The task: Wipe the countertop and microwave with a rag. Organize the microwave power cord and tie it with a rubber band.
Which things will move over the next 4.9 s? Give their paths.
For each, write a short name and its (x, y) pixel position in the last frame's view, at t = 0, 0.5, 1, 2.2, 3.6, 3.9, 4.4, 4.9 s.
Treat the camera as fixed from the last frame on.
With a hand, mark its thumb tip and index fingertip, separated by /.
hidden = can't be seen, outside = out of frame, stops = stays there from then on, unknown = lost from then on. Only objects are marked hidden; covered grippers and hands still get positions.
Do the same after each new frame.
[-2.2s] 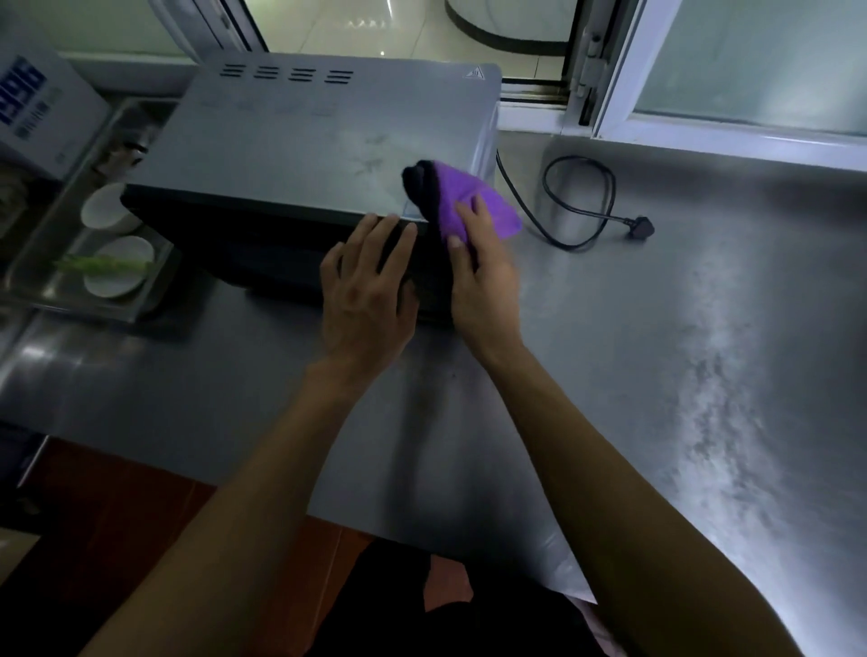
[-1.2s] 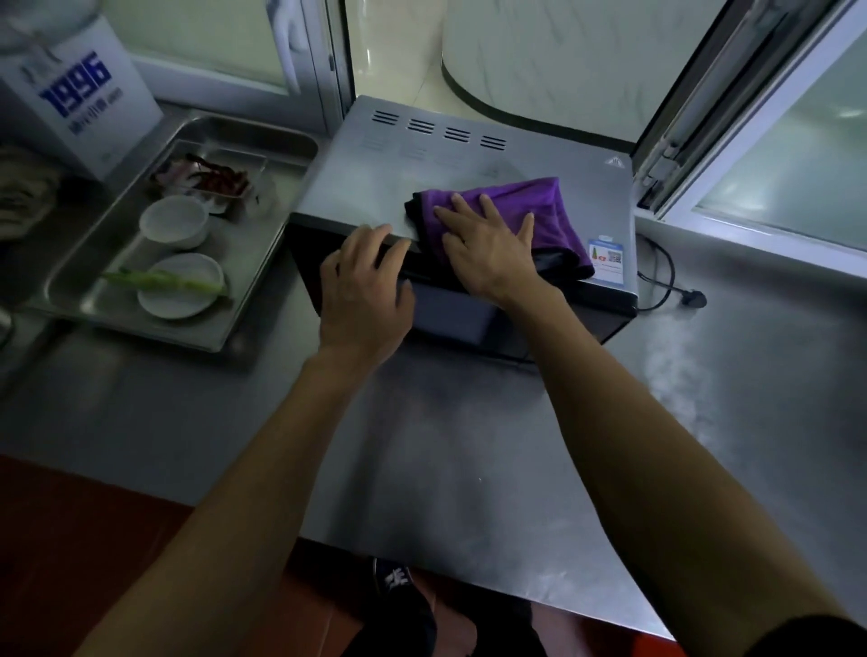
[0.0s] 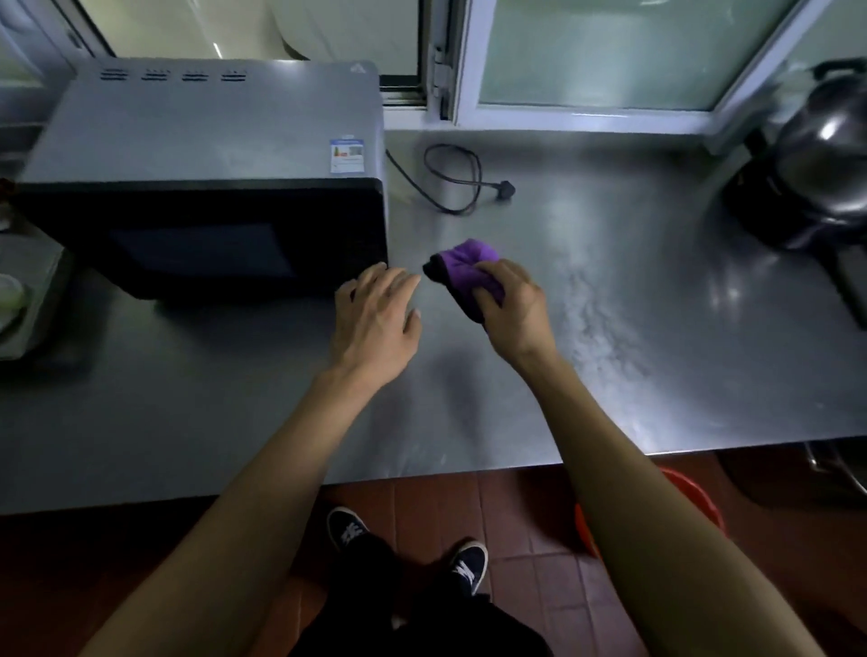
purple rag with black trim: (463, 271) (573, 355) (681, 354) (687, 369) (651, 381) stops
left hand: (412, 314)/(410, 280) (540, 368)/(541, 341) (642, 358)/(652, 335) (680, 368)/(680, 355) (485, 209)/(477, 194) (473, 196)/(463, 187) (460, 195)/(456, 205) (467, 206)/(466, 206)
right hand: (483, 295)/(477, 271) (583, 375)/(582, 353) (685, 372)/(687, 354) (710, 385)/(703, 367) (520, 218)/(515, 202) (499, 196)/(493, 179) (472, 186)/(464, 175) (475, 189)/(471, 191)

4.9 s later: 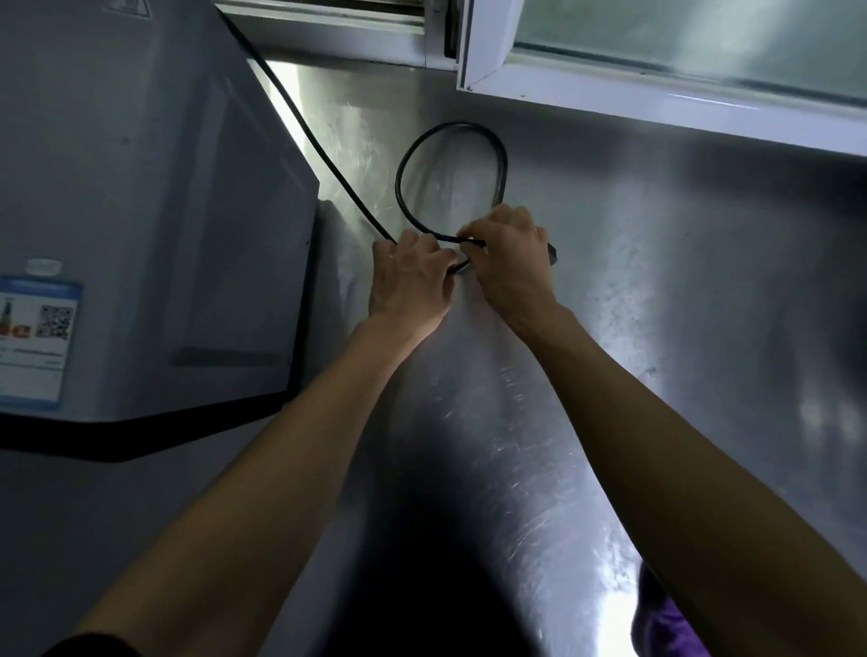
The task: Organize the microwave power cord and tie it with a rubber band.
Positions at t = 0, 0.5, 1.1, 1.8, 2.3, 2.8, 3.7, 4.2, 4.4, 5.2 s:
black power cord with plug: (450, 214) (474, 223) (511, 225) (499, 266) (502, 265) (446, 222) (453, 173) (502, 175) (502, 174) (496, 187)
left hand: (450, 264)/(453, 257) (468, 266)/(468, 260) (518, 270)/(523, 254) (525, 334)/(522, 334) (523, 375)/(529, 361) (392, 339)/(389, 273) (389, 273)/(400, 254) (444, 291)/(461, 257) (431, 287)/(450, 260) (402, 266)/(438, 252)
right hand: (469, 239)/(465, 234) (510, 243)/(504, 233) (577, 297)/(565, 284) (577, 345)/(579, 297) (575, 332)/(602, 281) (524, 317)/(552, 246) (514, 233)/(504, 142) (573, 226)/(598, 142) (576, 225)/(608, 141) (621, 222)/(665, 140)

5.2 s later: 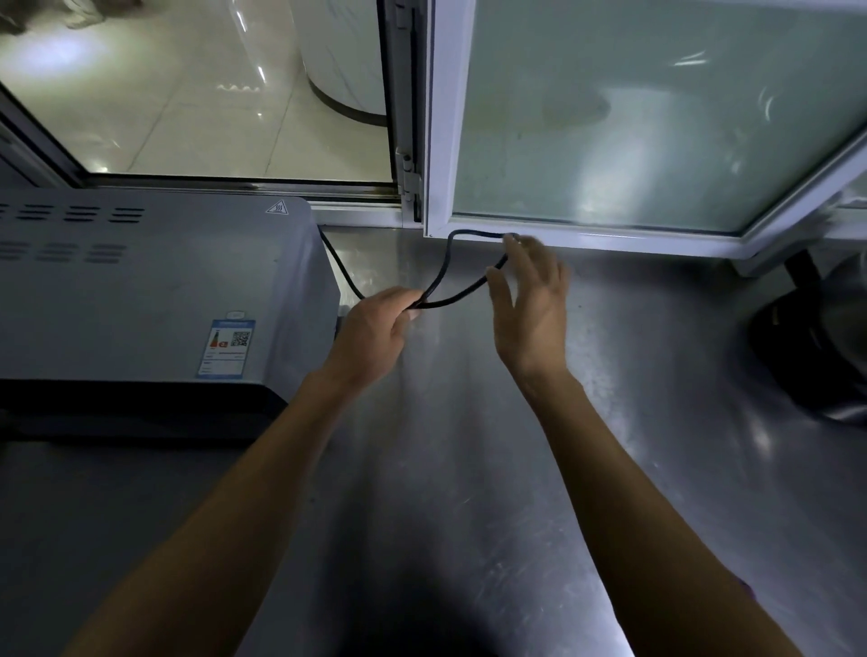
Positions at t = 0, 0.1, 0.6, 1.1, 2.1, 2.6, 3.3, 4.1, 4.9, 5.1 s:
black power cord with plug: (450, 276) (450, 275) (436, 309) (445, 307) (443, 287) (442, 278) (439, 260) (421, 259) (420, 245) (423, 245)
left hand: (406, 308)/(423, 301) (406, 303)/(423, 296) (404, 312)/(423, 299) (416, 311)/(425, 302) (413, 297)/(417, 289) (401, 283)/(410, 276) (406, 263)/(414, 248) (400, 253)/(409, 238) (412, 239)/(424, 225) (401, 243)/(410, 220)
right hand: (498, 270)/(507, 240) (490, 281)/(491, 250) (457, 319)/(448, 296) (472, 310)/(469, 303) (489, 279)/(484, 279) (484, 285)/(476, 266) (454, 299)/(466, 258) (402, 296)/(424, 265) (404, 265)/(415, 257) (407, 262)/(417, 253)

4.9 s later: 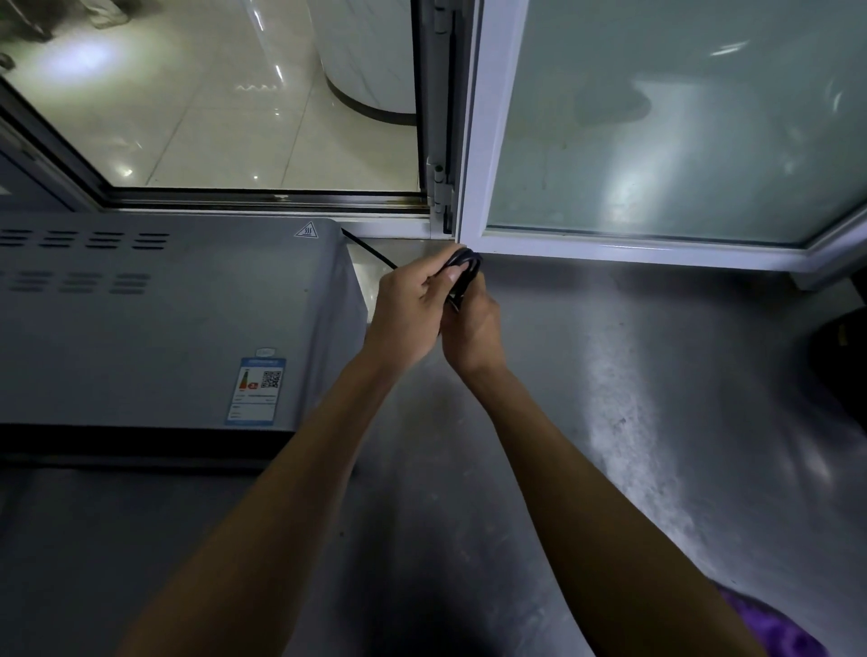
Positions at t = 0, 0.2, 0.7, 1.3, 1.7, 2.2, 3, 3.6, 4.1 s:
black power cord with plug: (461, 271) (463, 271) (478, 264) (466, 266) (466, 271) (467, 272) (477, 262) (489, 252) (485, 253)
left hand: (453, 267)/(465, 250) (441, 271)/(450, 245) (461, 318)/(454, 268) (442, 289)/(450, 289) (437, 288)/(437, 280) (430, 276)/(424, 223) (465, 309)/(471, 253) (458, 291)/(472, 240) (461, 298)/(442, 229)
right hand: (442, 291)/(452, 281) (445, 288)/(455, 278) (454, 274)/(463, 270) (456, 276)/(457, 275) (453, 288)/(463, 282) (456, 288)/(464, 280) (462, 298)/(467, 264) (457, 275)/(477, 251) (455, 278)/(468, 268)

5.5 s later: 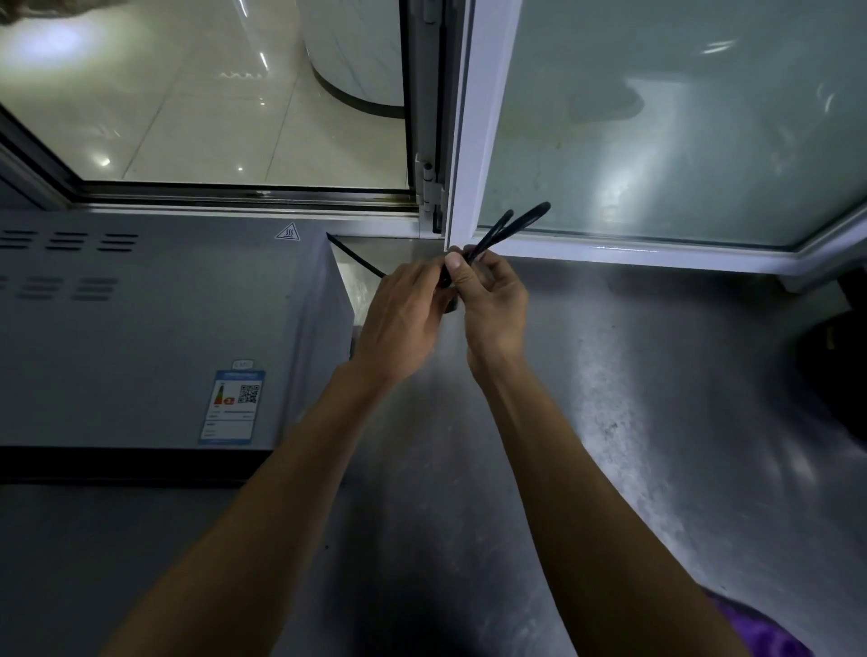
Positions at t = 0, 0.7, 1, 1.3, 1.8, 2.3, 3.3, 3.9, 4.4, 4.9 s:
black power cord with plug: (481, 247) (476, 252) (477, 260) (453, 238) (457, 241) (466, 273) (489, 306) (507, 306) (513, 291) (523, 307)
left hand: (445, 290)/(444, 267) (447, 299)/(443, 268) (451, 293)/(448, 272) (439, 274)/(438, 264) (437, 279)/(436, 264) (439, 289)/(450, 274) (441, 312)/(450, 311) (451, 318)/(445, 320) (459, 293)/(459, 297) (449, 304)/(441, 297)
right hand: (450, 261)/(455, 262) (476, 241)/(479, 246) (483, 247)/(483, 272) (469, 278)/(471, 269) (439, 301)/(433, 298) (458, 307)/(456, 305) (549, 304)/(533, 310) (601, 292)/(583, 290) (550, 319)/(581, 278) (573, 319)/(562, 310)

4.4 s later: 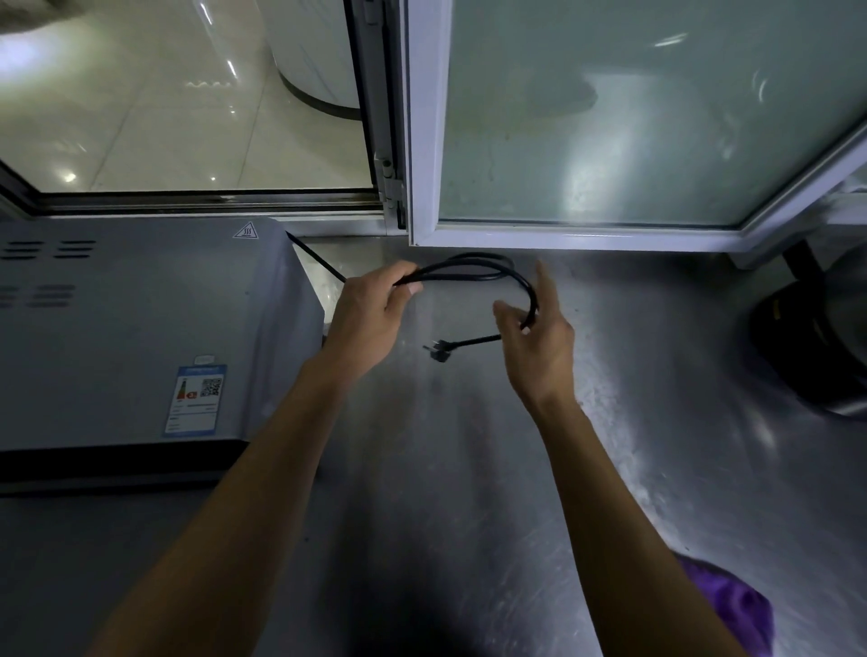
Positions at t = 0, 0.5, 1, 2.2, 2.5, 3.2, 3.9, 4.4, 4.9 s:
black power cord with plug: (466, 276) (478, 291) (480, 260) (445, 259) (434, 257) (421, 260) (448, 246) (435, 271) (430, 289)
left hand: (415, 281)/(416, 286) (407, 293)/(399, 287) (418, 259)/(414, 282) (437, 275)/(447, 289) (425, 283)/(450, 283) (421, 292)/(424, 299) (411, 307)/(411, 307) (392, 293)/(407, 284) (394, 298)/(399, 301)
right hand: (502, 301)/(529, 261) (526, 301)/(513, 292) (499, 290)/(504, 287) (456, 288)/(486, 267) (436, 286)/(440, 262) (453, 277)/(437, 267) (452, 255)/(434, 252) (480, 250)/(458, 263) (473, 310)/(454, 240)

